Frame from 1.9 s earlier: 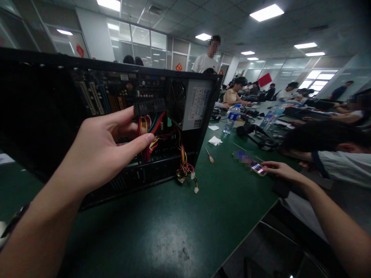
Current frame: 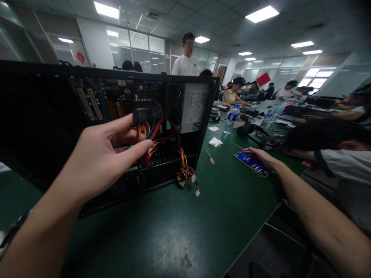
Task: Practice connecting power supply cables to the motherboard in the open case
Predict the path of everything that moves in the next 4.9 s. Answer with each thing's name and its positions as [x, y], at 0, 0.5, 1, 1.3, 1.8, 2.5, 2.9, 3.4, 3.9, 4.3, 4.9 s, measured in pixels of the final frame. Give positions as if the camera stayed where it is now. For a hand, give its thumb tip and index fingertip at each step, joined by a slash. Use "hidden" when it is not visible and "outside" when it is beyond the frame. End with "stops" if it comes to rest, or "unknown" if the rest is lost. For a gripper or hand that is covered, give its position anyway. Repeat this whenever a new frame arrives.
right hand: [249, 148]/[242, 152] [248, 150]/[243, 154] [249, 150]/[243, 153] [250, 154]/[246, 156] [250, 156]/[246, 155] [259, 163]/[255, 161] [255, 160]/[253, 158] [251, 158]/[250, 157] [256, 154]/[250, 156] [258, 151]/[251, 154] [246, 164]/[250, 154]

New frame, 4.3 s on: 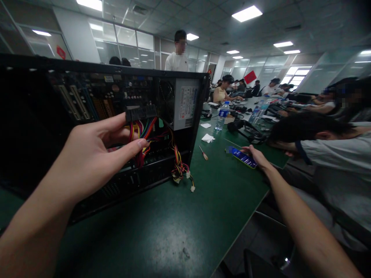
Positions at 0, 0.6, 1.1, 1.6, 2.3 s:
right hand: [247, 145]/[241, 149] [236, 158]/[240, 149] [248, 149]/[243, 151] [251, 147]/[245, 151] [253, 157]/[250, 155]

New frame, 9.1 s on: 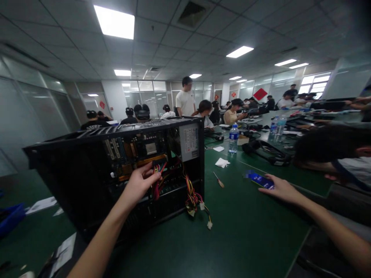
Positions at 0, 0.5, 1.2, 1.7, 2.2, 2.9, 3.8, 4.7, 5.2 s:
black 24-pin power connector with multicolored wires: [159, 161] [156, 166] [146, 153] [151, 167] [155, 172] [154, 172] [156, 172] [155, 175] [155, 175]
left hand: [163, 174]/[162, 168] [158, 171]/[159, 174] [147, 170]/[146, 156] [147, 173]/[150, 184] [153, 179]/[152, 185] stops
right hand: [261, 187]/[263, 177] [256, 182]/[258, 176] [146, 156]/[143, 163] [153, 161]/[157, 168] [156, 170]/[160, 177] [156, 169]/[160, 177] [157, 170]/[160, 176] [159, 173]/[158, 178] [158, 174]/[156, 178]

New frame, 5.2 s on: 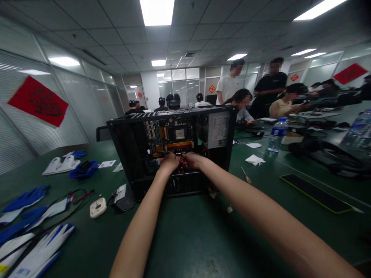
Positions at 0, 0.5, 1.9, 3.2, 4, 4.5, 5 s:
right hand: [183, 156]/[181, 158] [180, 154]/[180, 156] [182, 155]/[180, 157] [179, 157]/[180, 164] [179, 159]/[181, 168] [181, 159]/[183, 167] [194, 172]/[195, 171]

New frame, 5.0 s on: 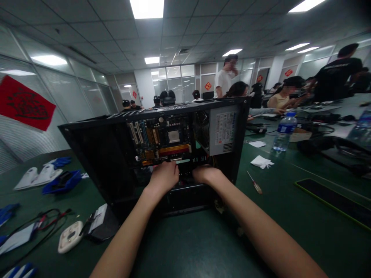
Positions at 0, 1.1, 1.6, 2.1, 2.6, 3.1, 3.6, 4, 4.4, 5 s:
black 24-pin power connector with multicolored wires: [173, 164] [166, 156] [178, 148] [182, 147] [184, 143] [186, 143] [184, 141] [184, 140] [182, 141] [184, 143]
left hand: [177, 167]/[175, 172] [164, 139]/[169, 160] [173, 154]/[176, 146] [178, 159]/[180, 140] [178, 154]/[176, 140] [179, 154]/[176, 141] [177, 148]/[179, 147] [176, 149]/[179, 149] [176, 150]/[179, 148] [176, 159]/[184, 151]
right hand: [192, 182]/[195, 180] [168, 161]/[177, 178] [180, 156]/[195, 174] [183, 152]/[186, 165] [186, 150]/[185, 161] [185, 152]/[186, 163] [185, 150]/[186, 161] [184, 149]/[187, 162] [181, 149]/[187, 163] [184, 154]/[188, 167]

